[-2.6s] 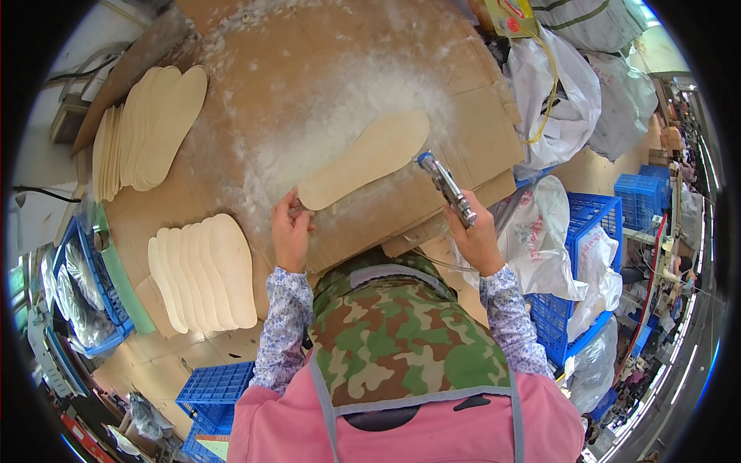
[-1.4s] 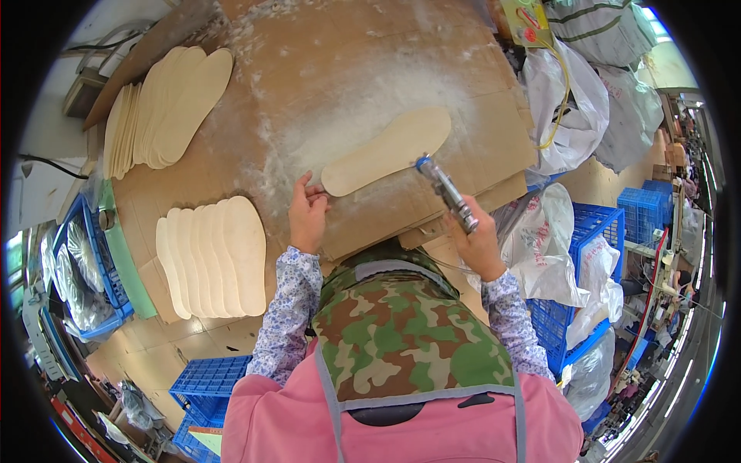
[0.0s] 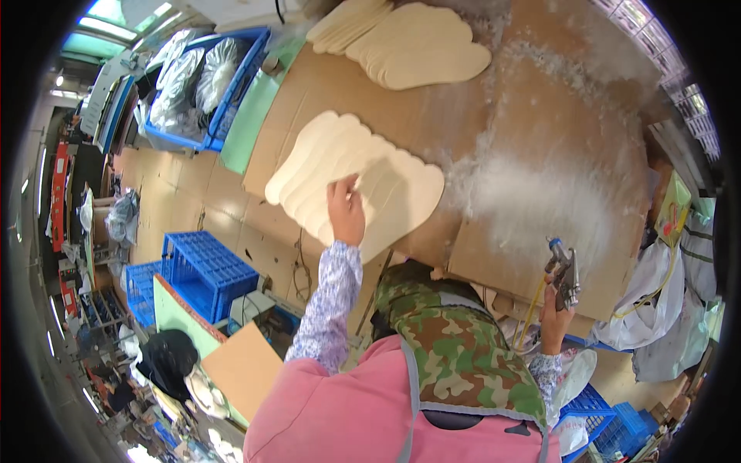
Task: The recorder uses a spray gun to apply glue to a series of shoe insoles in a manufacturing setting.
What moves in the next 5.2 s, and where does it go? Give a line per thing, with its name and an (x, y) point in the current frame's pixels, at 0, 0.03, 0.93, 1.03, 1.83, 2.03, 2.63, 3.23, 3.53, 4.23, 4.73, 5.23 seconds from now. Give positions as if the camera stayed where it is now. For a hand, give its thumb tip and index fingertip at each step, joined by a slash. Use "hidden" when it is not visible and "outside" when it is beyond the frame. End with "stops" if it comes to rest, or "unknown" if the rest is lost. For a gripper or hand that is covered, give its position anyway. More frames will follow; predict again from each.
metal spray gun with blue nozzle: (564, 273) (564, 275) (565, 303) (566, 307) (529, 269) (543, 265) (598, 270) (573, 289) (549, 288) (579, 291) (635, 281) (628, 259)
beige shoe insole: (438, 66) (438, 66) (495, 61) (542, 109) (546, 226) (546, 227) (546, 227) (546, 227) (546, 227) (546, 227) (550, 231) (522, 235)
left hand: (353, 194)/(355, 178) (358, 176)/(361, 162) (456, 50)/(455, 47) (493, 91)/(492, 87) (479, 222)/(481, 204) (480, 223)/(483, 205) (478, 223)/(486, 209) (479, 222)/(487, 207) (479, 222)/(483, 202) (485, 220)/(487, 199) (502, 225)/(513, 209) (461, 246)/(464, 228)
right hand: (552, 285)/(552, 276) (552, 287)/(552, 278) (547, 317)/(554, 308) (549, 320)/(556, 311) (522, 291)/(531, 276) (535, 288)/(543, 274) (583, 286)/(589, 280) (558, 305)/(567, 297) (536, 307)/(545, 297) (563, 307)/(572, 299) (628, 288)/(621, 283) (612, 275)/(618, 277)

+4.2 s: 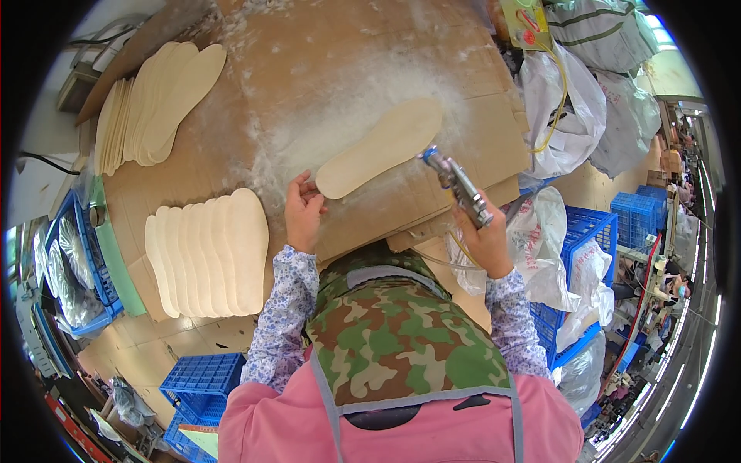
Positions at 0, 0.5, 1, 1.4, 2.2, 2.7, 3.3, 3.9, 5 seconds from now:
metal spray gun with blue nozzle: (459, 185) (531, 113) (506, 98) stops
beige shoe insole: (381, 147) (386, 148) (363, 176) (360, 178) (321, 191) (309, 226) (248, 292) (241, 347) (248, 308)
left hand: (318, 193)/(308, 172) (324, 192)/(324, 168) (309, 241)/(300, 222) (312, 238)/(304, 219) (261, 247)/(253, 226) (251, 301)/(232, 273) (220, 386)/(194, 364) (234, 429)/(206, 412) (241, 362)/(227, 348)
right hand: (457, 210)/(461, 196) (528, 125)/(518, 125) (500, 127)/(509, 123) (398, 150)/(400, 146) (434, 123)/(436, 120) (425, 32)/(425, 30) (465, 64)/(461, 57) (387, 58)/(384, 68) (273, 242)/(264, 241)

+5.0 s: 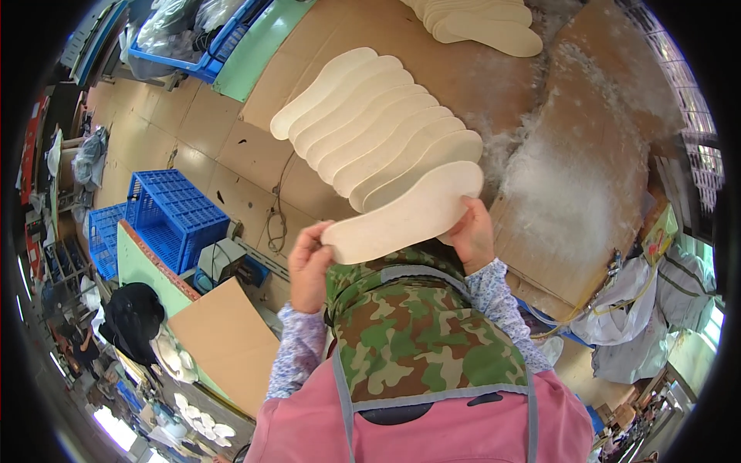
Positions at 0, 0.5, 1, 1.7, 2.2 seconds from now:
beige shoe insole: (426, 161) (426, 161) (426, 161) (428, 177) (415, 169)
beige shoe insole: (404, 216) (429, 193) (429, 192) (424, 194) (423, 181)
row of overlapping beige insoles: (368, 124) (368, 124) (368, 124) (367, 128) (356, 132)
left hand: (328, 249)/(329, 224) (370, 226)/(350, 208) (336, 208)/(321, 194) (277, 135)/(282, 124) (305, 149)/(303, 136)
right hand: (467, 196)/(450, 185) (480, 176)/(477, 167) (468, 216)/(491, 184) (406, 226)/(401, 213) (397, 224)/(388, 213)

